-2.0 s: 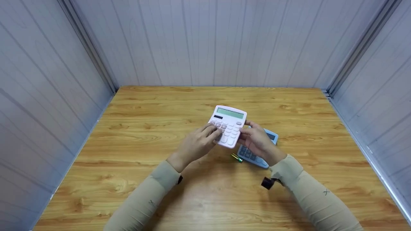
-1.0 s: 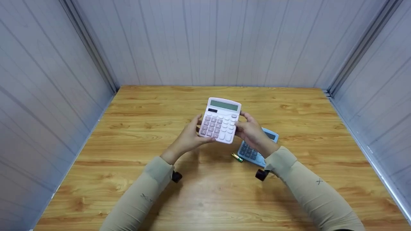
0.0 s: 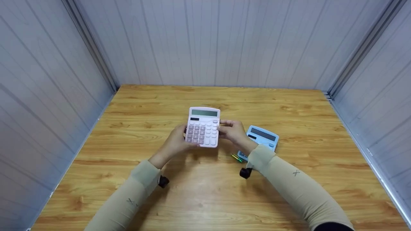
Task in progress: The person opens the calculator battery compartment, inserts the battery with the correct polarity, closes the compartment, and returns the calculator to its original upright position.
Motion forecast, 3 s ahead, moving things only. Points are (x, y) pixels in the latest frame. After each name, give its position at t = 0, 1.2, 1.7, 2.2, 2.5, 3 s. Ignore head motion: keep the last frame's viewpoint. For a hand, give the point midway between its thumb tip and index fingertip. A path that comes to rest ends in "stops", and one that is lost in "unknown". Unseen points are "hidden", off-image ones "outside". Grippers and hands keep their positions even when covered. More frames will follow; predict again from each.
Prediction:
pink calculator: (203, 127) (192, 142) stops
left hand: (196, 135) (188, 153) (187, 156) (184, 140) (191, 129) (211, 125)
right hand: (215, 124) (204, 142) (203, 142) (211, 132) (219, 125) (234, 119)

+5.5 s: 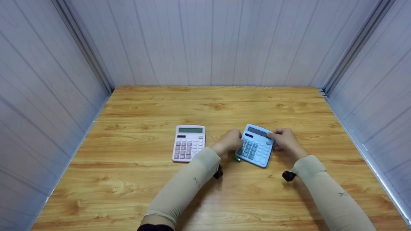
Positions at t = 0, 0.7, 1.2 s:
light blue calculator: (256, 146) (257, 142) (257, 132)
left hand: (239, 141) (239, 137) (240, 125)
right hand: (266, 134) (267, 130) (268, 121)

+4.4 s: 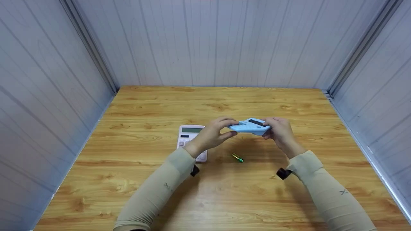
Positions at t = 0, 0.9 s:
left hand: (236, 128) (230, 121)

